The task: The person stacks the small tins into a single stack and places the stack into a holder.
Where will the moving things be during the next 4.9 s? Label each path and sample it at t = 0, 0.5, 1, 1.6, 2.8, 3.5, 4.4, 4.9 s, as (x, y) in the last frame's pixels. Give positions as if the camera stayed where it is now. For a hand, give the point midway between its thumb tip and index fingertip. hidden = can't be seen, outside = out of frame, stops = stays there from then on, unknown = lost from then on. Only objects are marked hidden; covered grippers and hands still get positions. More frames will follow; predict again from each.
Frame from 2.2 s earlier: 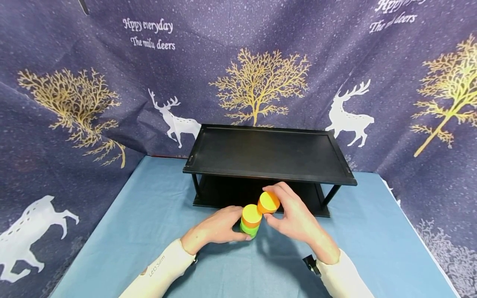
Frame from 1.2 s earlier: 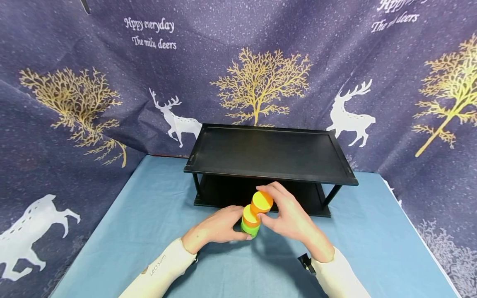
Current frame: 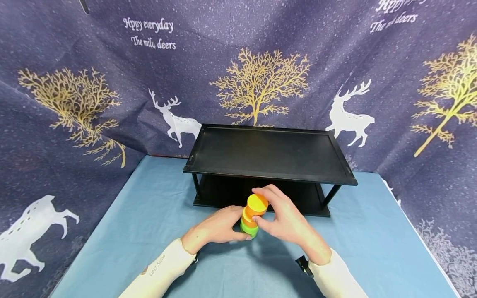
right hand: (252, 206) (250, 208) (250, 209) (250, 209) (251, 218) (249, 223) (248, 227) (248, 229)

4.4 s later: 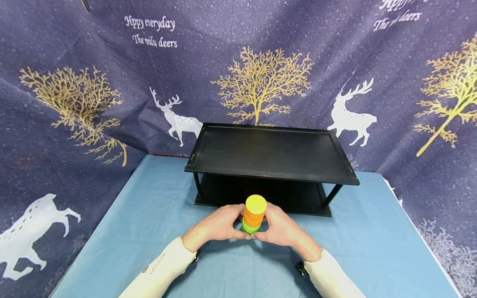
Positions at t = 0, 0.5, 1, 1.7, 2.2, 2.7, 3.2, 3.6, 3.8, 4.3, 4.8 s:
orange round tin: (255, 207) (255, 207) (255, 206) (255, 205) (257, 203) (259, 200) (262, 195) (263, 191) (265, 188) (269, 179) (274, 170)
stack of green and orange tins: (251, 225) (251, 225) (252, 225) (252, 224) (253, 224) (255, 222) (258, 219) (258, 216) (259, 213) (263, 206) (266, 197)
left hand: (250, 229) (250, 229) (250, 230) (251, 229) (253, 227) (254, 225) (255, 224) (255, 221) (257, 220) (260, 213) (264, 203)
right hand: (249, 227) (250, 228) (249, 229) (249, 228) (252, 227) (253, 225) (255, 223) (256, 220) (258, 217) (262, 210) (265, 201)

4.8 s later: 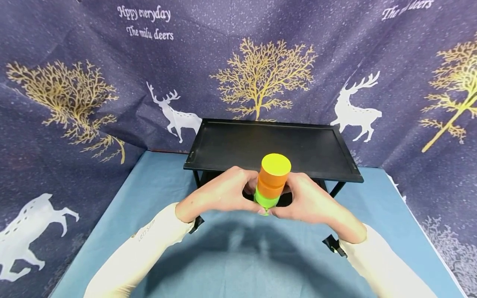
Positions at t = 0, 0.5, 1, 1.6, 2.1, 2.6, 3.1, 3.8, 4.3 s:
orange round tin: (275, 169) (277, 157) (279, 143) (281, 130) (281, 124) (282, 122) stops
stack of green and orange tins: (267, 197) (268, 185) (270, 173) (273, 160) (273, 154) (274, 152) stops
left hand: (265, 203) (265, 191) (266, 178) (268, 167) (270, 160) (271, 158) (271, 156) stops
right hand: (266, 201) (268, 189) (270, 176) (273, 163) (274, 158) (274, 156) stops

